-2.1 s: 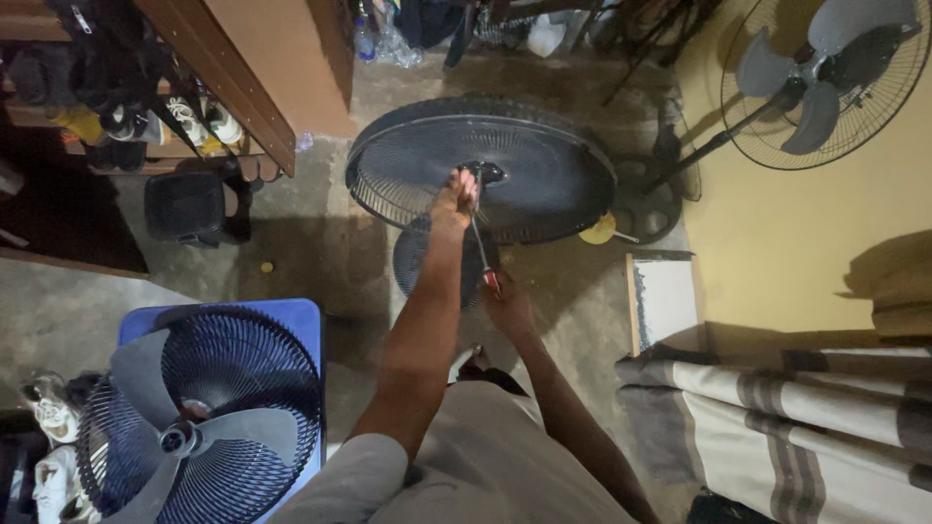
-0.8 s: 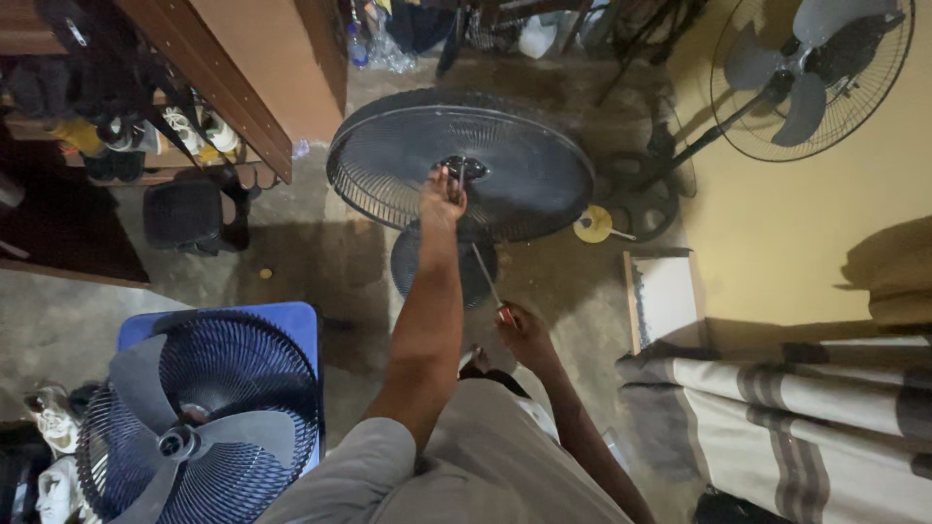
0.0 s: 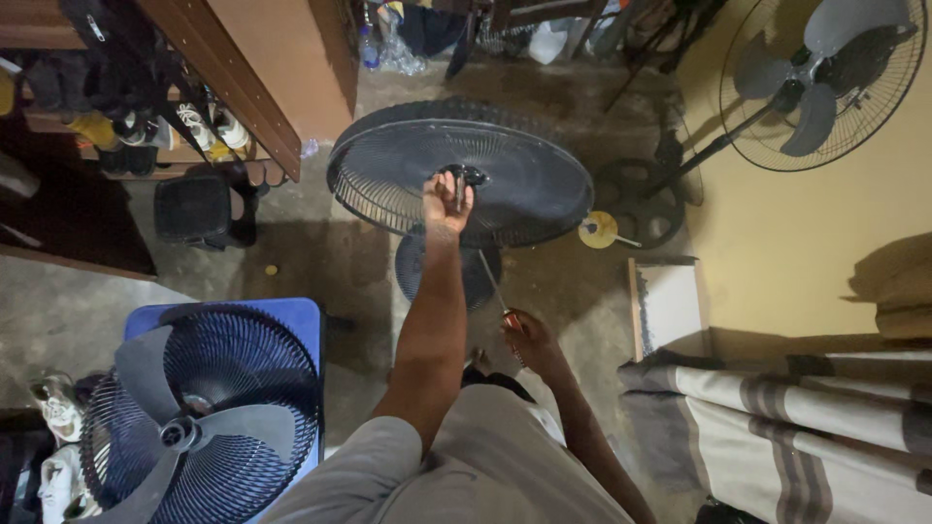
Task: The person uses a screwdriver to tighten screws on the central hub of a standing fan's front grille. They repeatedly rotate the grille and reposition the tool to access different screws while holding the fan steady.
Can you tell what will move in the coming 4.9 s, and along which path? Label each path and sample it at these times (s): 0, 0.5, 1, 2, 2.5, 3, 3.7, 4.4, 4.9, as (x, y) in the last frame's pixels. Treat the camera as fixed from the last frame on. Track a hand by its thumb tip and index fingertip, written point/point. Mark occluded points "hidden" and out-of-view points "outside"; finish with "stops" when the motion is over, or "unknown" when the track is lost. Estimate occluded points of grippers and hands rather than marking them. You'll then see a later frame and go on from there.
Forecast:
screwdriver with red and white handle: (501, 300) (509, 307) (504, 294) (472, 302) (474, 309) (467, 304) (466, 307) (467, 306) (474, 308)
black standing fan with rear grille and no blades: (463, 175) (459, 176) (479, 188) stops
left hand: (433, 167)/(441, 168) (438, 169)/(438, 172) (430, 189)/(432, 192) (407, 237)/(414, 227) (410, 244)/(415, 234) (408, 241)/(413, 232) (407, 244)/(412, 235) (408, 247)/(414, 238) (414, 258)/(421, 255)
right hand: (507, 327)/(503, 317) (516, 333)/(512, 322) (512, 323)/(509, 315) (485, 326)/(475, 299) (487, 330)/(475, 306) (486, 323)/(471, 306) (480, 322)/(465, 307) (480, 327)/(471, 304) (487, 332)/(483, 309)

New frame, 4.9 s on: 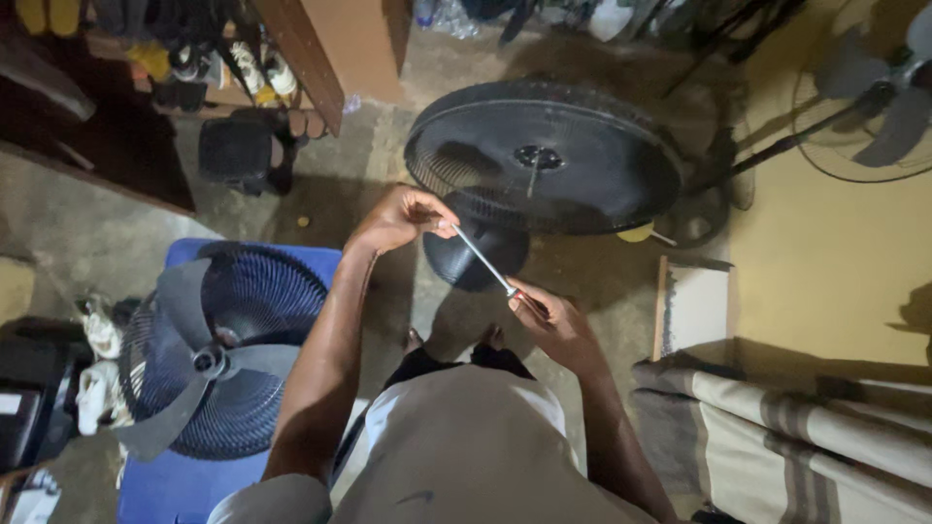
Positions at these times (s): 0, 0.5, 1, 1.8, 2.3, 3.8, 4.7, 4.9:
screwdriver with red and white handle: (504, 282) (506, 275) (524, 244) (513, 211) (515, 207) (500, 188) (486, 189) (484, 191)
black standing fan with rear grille and no blades: (539, 157) (539, 157) (539, 157) (560, 150) (560, 147) (537, 142) stops
left hand: (449, 224)/(456, 222) (466, 204)/(473, 196) (460, 148)/(448, 141) (453, 115)/(451, 94) (451, 121)/(451, 101) (475, 237)/(461, 230) (480, 245)/(466, 229) (466, 236)/(466, 230)
right hand: (515, 307)/(513, 284) (512, 297)/(511, 278) (522, 267)/(521, 256) (503, 219)/(505, 214) (505, 214)/(506, 209) (495, 186)/(482, 181) (477, 194)/(469, 197) (481, 189)/(463, 192)

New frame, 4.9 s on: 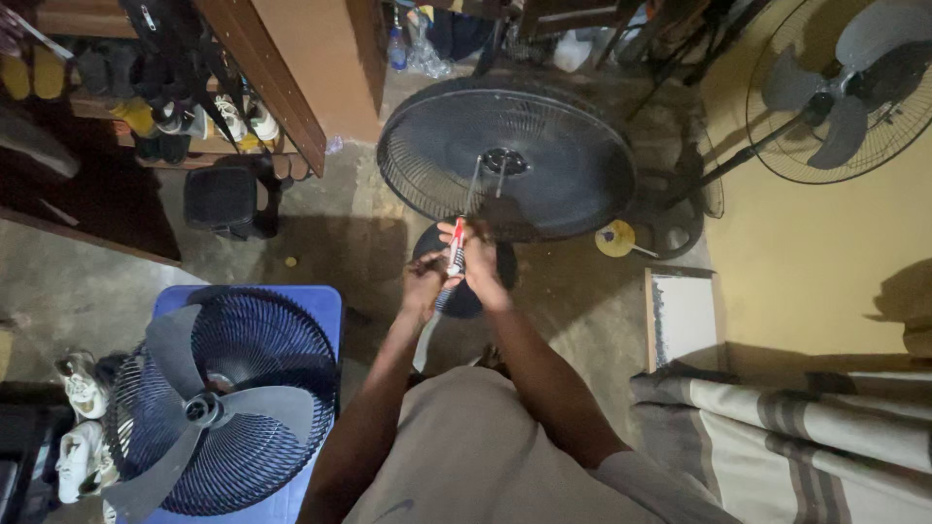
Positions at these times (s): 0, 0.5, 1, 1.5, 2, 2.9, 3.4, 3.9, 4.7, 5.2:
screwdriver with red and white handle: (465, 214) (457, 212) (461, 214) (468, 220) (481, 220) (520, 238) (522, 238) (515, 247) (489, 225) (481, 233)
black standing fan with rear grille and no blades: (505, 162) (505, 162) (505, 162) (505, 162) (505, 162) (530, 177) (530, 180) (521, 187) (519, 171) (519, 171)
left hand: (450, 258)/(450, 253) (454, 253)/(442, 249) (455, 260)/(440, 250) (464, 274)/(451, 262) (435, 142)/(408, 85) (463, 110)/(458, 138) (504, 132)/(515, 108) (507, 141)/(517, 120) (394, 164)/(383, 142) (444, 247)/(423, 241)
right hand: (461, 212)/(444, 216) (453, 217)/(448, 216) (459, 220)/(454, 219) (451, 229)/(450, 231) (466, 230)/(473, 237) (519, 259)/(526, 253) (527, 263)/(534, 246) (522, 268)/(522, 269) (498, 245)/(489, 250) (486, 247)/(467, 256)

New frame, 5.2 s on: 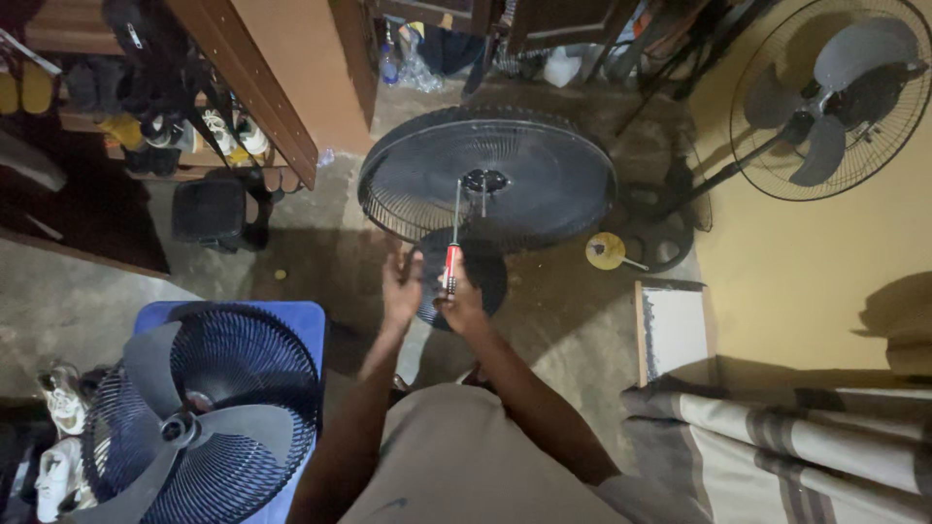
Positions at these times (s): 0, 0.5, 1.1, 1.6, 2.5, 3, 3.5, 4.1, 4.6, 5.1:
screwdriver with red and white handle: (454, 239) (461, 229) (463, 237) (467, 250) (509, 315) (520, 323) (515, 308) (502, 299) (486, 295) (475, 294)
left hand: (417, 253)/(397, 246) (438, 270)/(432, 257) (443, 250)/(439, 233) (457, 227)/(458, 213) (460, 159)/(471, 160) (460, 171)/(462, 174) (445, 176)/(449, 182) (454, 228)/(457, 230) (430, 241)/(443, 231) (428, 268)/(431, 253)
right hand: (458, 253)/(440, 262) (454, 246)/(452, 256) (470, 252)/(451, 260) (470, 264)/(462, 271) (514, 341)/(510, 351) (523, 339)/(518, 345) (519, 333)/(514, 337) (509, 330)/(503, 321) (497, 326)/(500, 310) (486, 316)/(489, 300)

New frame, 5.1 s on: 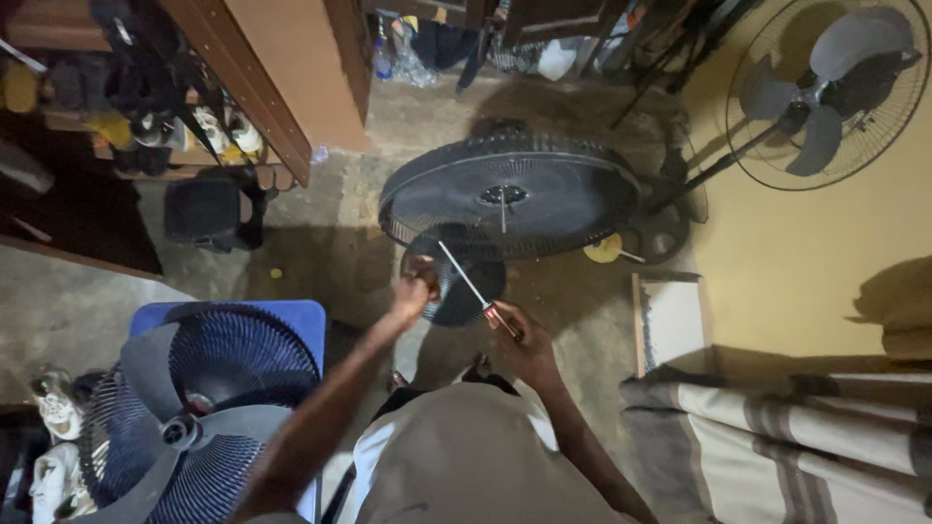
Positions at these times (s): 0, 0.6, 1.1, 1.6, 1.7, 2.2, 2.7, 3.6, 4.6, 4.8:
screwdriver with red and white handle: (482, 300) (496, 316) (494, 308) (495, 306) (495, 306) (494, 306) (499, 305) (505, 267) (506, 258) (503, 257)
left hand: (432, 274)/(435, 258) (438, 264)/(442, 259) (447, 242)/(458, 236) (449, 244)/(458, 230) (449, 245)/(458, 230) (452, 242)/(453, 216) (465, 243)/(464, 228) (391, 209)/(357, 192) (508, 155)/(503, 117) (553, 169)/(556, 107)
right hand: (494, 321)/(495, 305) (510, 339)/(507, 322) (509, 336)/(508, 312) (507, 331)/(509, 311) (506, 331)/(508, 311) (505, 330)/(502, 319) (508, 325)/(504, 319) (510, 282)/(507, 281) (507, 262)/(506, 256) (498, 263)/(507, 258)

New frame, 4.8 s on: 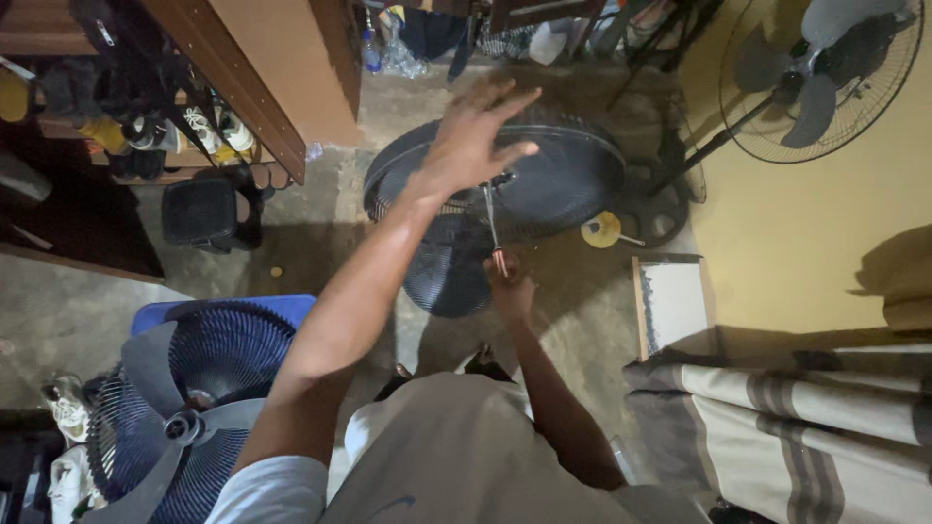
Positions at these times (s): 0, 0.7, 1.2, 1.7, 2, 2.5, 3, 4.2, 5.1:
black standing fan with rear grille and no blades: (494, 176) (479, 170) (479, 172) (480, 171) (479, 171) (480, 172) (479, 171) (468, 178) (468, 178)
left hand: (539, 149)/(539, 86) (507, 124)/(509, 85) (514, 126)/(516, 90) (518, 127)/(513, 92) (518, 126)/(513, 91) (519, 124)/(514, 88) (519, 125)/(512, 85) (461, 189)/(470, 190) (469, 195)/(472, 190)
right hand: (490, 249)/(500, 244) (486, 243)/(477, 252) (485, 242)/(464, 252) (485, 239)/(475, 255) (489, 239)/(470, 252) (498, 239)/(484, 248) (492, 247)/(500, 249) (497, 271)/(505, 249) (490, 258)/(481, 259)

